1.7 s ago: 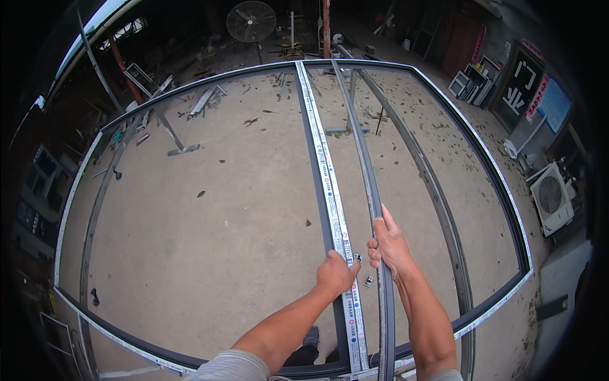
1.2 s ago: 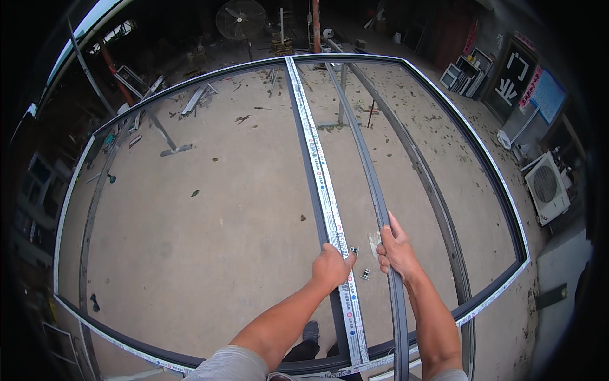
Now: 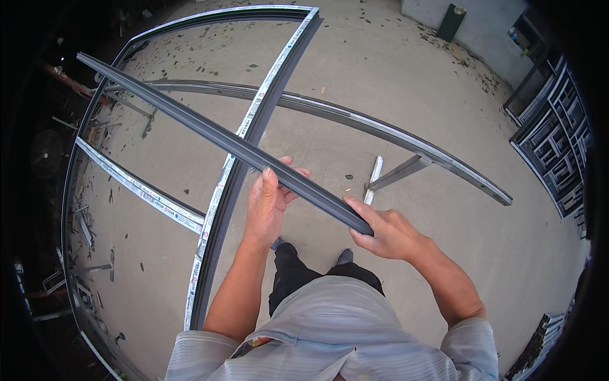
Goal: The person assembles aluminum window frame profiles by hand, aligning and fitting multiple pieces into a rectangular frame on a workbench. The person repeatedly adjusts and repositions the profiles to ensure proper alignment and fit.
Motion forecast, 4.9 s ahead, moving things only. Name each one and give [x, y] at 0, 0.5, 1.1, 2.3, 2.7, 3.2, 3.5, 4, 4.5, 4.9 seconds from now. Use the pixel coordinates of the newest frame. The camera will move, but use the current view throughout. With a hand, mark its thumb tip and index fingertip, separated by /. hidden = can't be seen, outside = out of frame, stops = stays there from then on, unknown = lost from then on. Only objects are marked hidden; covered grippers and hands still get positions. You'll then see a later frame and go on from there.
long gray aluminum strip with white printed film: [245, 152] [397, 172] [487, 179] [520, 162] [520, 137] [475, 72] [453, 40] [397, 3] [361, 10] [317, 2]
left hand: [267, 168]/[291, 162] [430, 192]/[428, 196] [495, 166]/[490, 172] [518, 153]/[514, 158] [512, 122]/[509, 128] [497, 79]/[495, 87] [480, 50]/[475, 54] [430, 6]/outside outside/[365, 4] outside
right hand: [356, 236]/[347, 196] [432, 253]/[444, 234] [480, 271]/[480, 269] [533, 197]/[534, 190] [529, 151]/[529, 147] [510, 101]/[511, 101] [494, 72]/[494, 74] [446, 24]/[446, 24] outside outside

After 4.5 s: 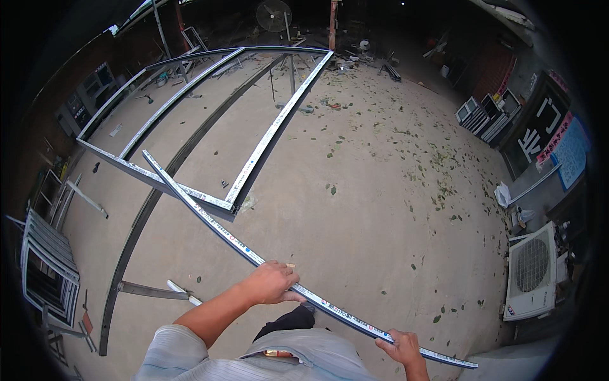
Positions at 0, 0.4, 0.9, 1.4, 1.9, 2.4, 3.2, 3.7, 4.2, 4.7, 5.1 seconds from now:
long gray aluminum strip with white printed film: [281, 279] [300, 215] [322, 144] [308, 100] [300, 93] [306, 94] [285, 131] [267, 152] [276, 154] [277, 152] [279, 148]
left hand: [303, 301]/[288, 284] [313, 217]/[294, 214] [303, 157]/[288, 164] [281, 130]/[273, 137] [281, 120]/[276, 127] [288, 117]/[283, 122] [291, 113]/[285, 127] [283, 109]/[278, 123] [288, 112]/[285, 126] stops
right hand: [377, 342]/[388, 341] [381, 236]/[392, 236] [351, 132]/[360, 133] [312, 95]/[317, 95] [299, 91]/[303, 92] [306, 88]/[308, 90] [311, 85]/[311, 84] [311, 86]/[308, 85] [314, 88]/[312, 89] stops

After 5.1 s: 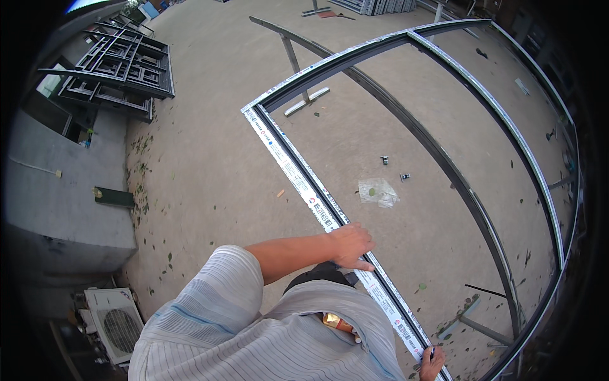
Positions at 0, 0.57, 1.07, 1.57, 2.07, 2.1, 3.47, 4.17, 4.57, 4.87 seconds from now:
long gray aluminum strip with white printed film: [349, 229] [356, 236] [407, 322] [406, 319] [408, 317] [408, 317] [414, 313] [419, 310] stops
left hand: [371, 270]/[360, 250] [338, 264]/[353, 239] [324, 239]/[338, 223] [323, 236]/[338, 218] [322, 237]/[335, 217] [322, 238]/[335, 217] [348, 228]/[334, 213] [356, 224]/[340, 205] stops
right hand: [425, 349]/[431, 346] [430, 347]/[427, 351] [428, 339]/[420, 347] [427, 337]/[419, 343] [427, 334]/[419, 341] [427, 334]/[419, 341] [433, 328]/[423, 340] [439, 325]/[429, 336] stops

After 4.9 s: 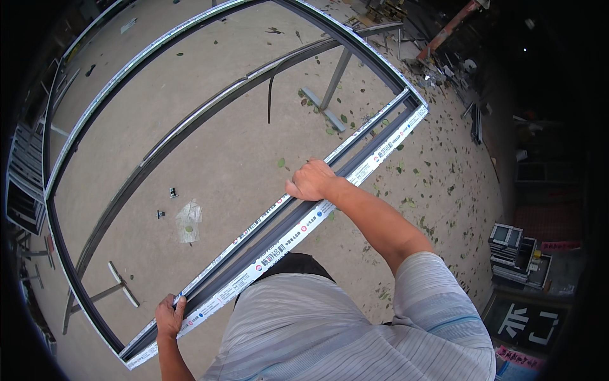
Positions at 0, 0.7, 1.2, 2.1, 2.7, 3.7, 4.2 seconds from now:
long gray aluminum strip with white printed film: [267, 212] [238, 231] [177, 298] [207, 270] [327, 179] [392, 112] [388, 115]
left hand: [184, 297]/[175, 306] [190, 298]/[183, 307] [191, 288]/[185, 297] [204, 299]/[193, 301] [240, 245]/[229, 256] [357, 153]/[347, 160] [364, 143]/[353, 152]
right hand: [287, 184]/[308, 188] [289, 177]/[306, 179] [301, 151]/[311, 152] [308, 184]/[318, 186] [306, 173]/[318, 178] [378, 118]/[384, 125] [381, 122]/[387, 130]

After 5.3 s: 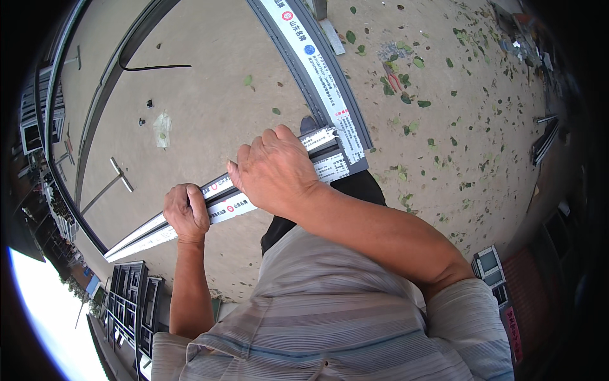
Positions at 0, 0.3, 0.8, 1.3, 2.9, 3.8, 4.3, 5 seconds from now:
long gray aluminum strip with white printed film: [175, 212] [175, 212] [175, 212] [179, 213] [137, 238] stops
left hand: [191, 187]/[196, 192] [193, 186]/[198, 193] [197, 185]/[201, 193] [202, 185]/[204, 194] [296, 43]/[273, 82] [230, 34]/[251, 71] outside unknown
right hand: [234, 168]/[260, 167] [236, 171]/[260, 166] [240, 169]/[260, 167] [247, 166]/[264, 167] [492, 86]/[489, 84] unknown

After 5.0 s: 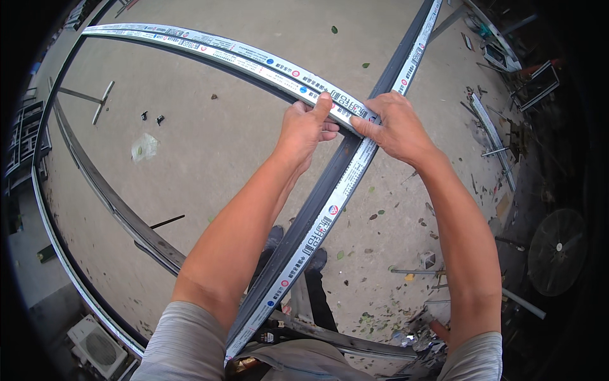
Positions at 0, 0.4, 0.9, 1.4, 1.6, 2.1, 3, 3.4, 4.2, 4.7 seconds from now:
left hand: [328, 91]/[330, 107] [329, 90]/[331, 108] [335, 86]/[332, 108] [231, 39]/[230, 57] [225, 43]/[224, 60] [195, 31]/[198, 46] [192, 29]/[182, 45] [183, 34]/[191, 44] [259, 54]/[263, 69] [275, 61]/[280, 76]
right hand: [354, 119]/[363, 114] [351, 125]/[366, 117] [357, 130]/[376, 123] [358, 131]/[374, 120] [358, 132]/[375, 122] [363, 135]/[379, 123] [362, 136]/[375, 120] [358, 137]/[370, 118] [350, 127]/[364, 119] [393, 232]/[395, 221]

